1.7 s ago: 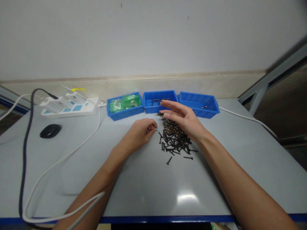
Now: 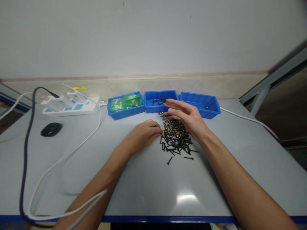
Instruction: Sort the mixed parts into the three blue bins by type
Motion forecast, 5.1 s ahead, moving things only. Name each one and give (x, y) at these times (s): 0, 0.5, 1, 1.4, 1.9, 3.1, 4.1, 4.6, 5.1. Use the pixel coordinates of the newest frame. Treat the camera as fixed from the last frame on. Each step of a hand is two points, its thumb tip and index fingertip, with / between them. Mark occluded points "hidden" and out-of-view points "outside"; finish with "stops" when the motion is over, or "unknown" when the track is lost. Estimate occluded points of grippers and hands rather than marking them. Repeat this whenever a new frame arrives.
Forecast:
black screw: (162, 135) (161, 133) (159, 121) (161, 126) hidden hidden hidden hidden hidden
black screw: (161, 140) (161, 140) (161, 140) (161, 140) (160, 138) (161, 123) hidden hidden hidden
left hand: (161, 134)/(164, 136) (160, 133)/(161, 136) (158, 123)/(153, 120) (161, 129)/(157, 125) (160, 136)/(161, 138) (162, 126)/(158, 124) (164, 140)/(164, 139) (164, 138)/(166, 137) (161, 136)/(161, 138)
right hand: (168, 110)/(166, 101) (168, 111)/(166, 102) (163, 121)/(161, 119) (163, 127)/(162, 125) (169, 113)/(166, 96) (164, 125)/(162, 122) (168, 111)/(166, 103) stops

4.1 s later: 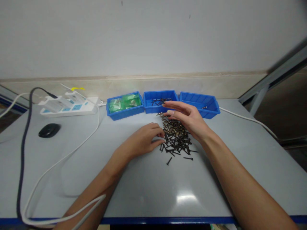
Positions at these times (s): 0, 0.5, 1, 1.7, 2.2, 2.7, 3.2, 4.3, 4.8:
black screw: hidden hidden (161, 135) (162, 133) (160, 125) (161, 130) hidden hidden hidden
black screw: hidden hidden hidden hidden (155, 135) (156, 134) (158, 133) (159, 125) hidden
left hand: (164, 141)/(164, 139) (164, 139)/(165, 138) (160, 136)/(160, 138) (158, 133)/(160, 134) (156, 127)/(157, 128) (158, 131)/(159, 133) (159, 138)/(159, 133) (160, 125)/(158, 116) (156, 136)/(157, 136)
right hand: (168, 112)/(165, 103) (167, 112)/(165, 104) (168, 112)/(166, 104) (168, 112)/(166, 106) (164, 126)/(162, 124) (163, 132)/(160, 130) (167, 114)/(166, 103) (162, 128)/(161, 124) (169, 112)/(170, 92)

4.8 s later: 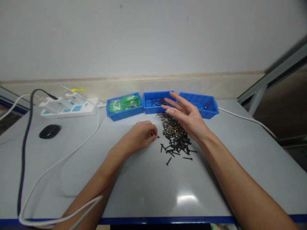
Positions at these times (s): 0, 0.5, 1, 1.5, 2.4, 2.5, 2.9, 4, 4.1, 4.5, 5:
black screw: (153, 134) (153, 128) (158, 123) hidden hidden hidden hidden hidden hidden hidden hidden
black screw: (157, 136) (157, 136) (157, 136) (158, 135) (156, 126) (157, 123) (161, 122) hidden hidden hidden hidden
black screw: (153, 137) (153, 137) (153, 137) (153, 137) (153, 137) (153, 137) (153, 137) (154, 128) (155, 127) (159, 122) hidden
left hand: (155, 137)/(156, 136) (150, 129)/(156, 128) (159, 125)/(154, 119) (155, 134)/(158, 136) (156, 125)/(159, 124) (159, 122)/(157, 118) (162, 122)/(158, 121) (152, 131)/(160, 129) (153, 128)/(160, 128) (160, 120)/(156, 118) (160, 138)/(164, 134)
right hand: (168, 112)/(169, 93) (168, 112)/(165, 104) (160, 126)/(159, 123) (168, 109)/(166, 99) (167, 111)/(164, 107) (163, 118)/(162, 114) (162, 126)/(161, 122) (166, 112)/(164, 105) (166, 113)/(163, 108) (160, 126)/(159, 122) (165, 115)/(163, 102)

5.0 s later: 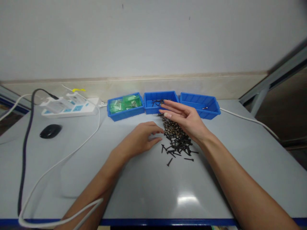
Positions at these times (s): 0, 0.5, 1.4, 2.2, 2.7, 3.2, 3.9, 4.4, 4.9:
black screw: hidden hidden (157, 137) hidden hidden (163, 126) hidden hidden hidden
left hand: (161, 138)/(165, 135) (161, 149)/(162, 144) (160, 139)/(161, 141) (154, 139)/(156, 140) (150, 131)/(153, 134) (165, 124)/(161, 122) (159, 144)/(161, 137) (156, 136)/(158, 138) (158, 137)/(160, 140)
right hand: (166, 116)/(164, 102) (168, 113)/(165, 103) (173, 118)/(171, 115) (162, 152)/(170, 135) (170, 123)/(176, 122) (168, 131)/(167, 126) (171, 111)/(170, 100) (175, 112)/(172, 107) (175, 113)/(173, 109)

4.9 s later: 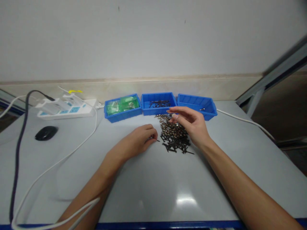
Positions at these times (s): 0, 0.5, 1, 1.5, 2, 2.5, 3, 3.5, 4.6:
black screw: (157, 140) (160, 127) (166, 124) hidden hidden hidden hidden hidden hidden
black screw: (158, 142) (158, 142) (158, 142) (151, 133) (155, 130) (160, 127) hidden hidden hidden
left hand: (155, 139)/(157, 142) (158, 128)/(154, 126) (158, 139)/(157, 131) (152, 135)/(157, 132) (150, 130)/(154, 131) (160, 131)/(159, 129) (162, 147)/(162, 140) (163, 144)/(163, 140) (156, 139)/(161, 141)
right hand: (172, 115)/(170, 110) (164, 130)/(160, 126) (166, 126)/(163, 121) (168, 122)/(167, 102) (168, 123)/(166, 110) (162, 131)/(159, 127) (166, 125)/(167, 101) (171, 121)/(169, 102) (173, 119)/(171, 105)

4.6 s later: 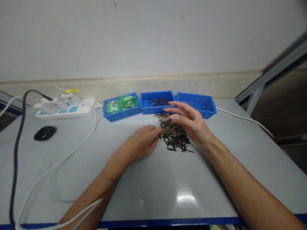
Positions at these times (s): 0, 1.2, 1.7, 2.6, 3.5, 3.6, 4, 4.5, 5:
black screw: hidden (159, 138) (160, 134) (162, 125) hidden hidden hidden hidden hidden
black screw: hidden hidden hidden hidden (164, 142) (165, 141) (161, 132) (165, 125) hidden
left hand: (156, 138)/(161, 139) (160, 139)/(161, 139) (155, 133)/(156, 137) (160, 128)/(157, 127) (164, 142)/(165, 142) (164, 142)/(165, 144) (158, 132)/(160, 134) (162, 139)/(161, 134) (158, 136)/(159, 137)
right hand: (172, 118)/(170, 104) (166, 122)/(169, 95) (171, 118)/(169, 104) (164, 126)/(165, 125) (171, 116)/(168, 105) (171, 116)/(168, 105) (169, 118)/(166, 113) (164, 126)/(165, 125) (166, 119)/(165, 101)

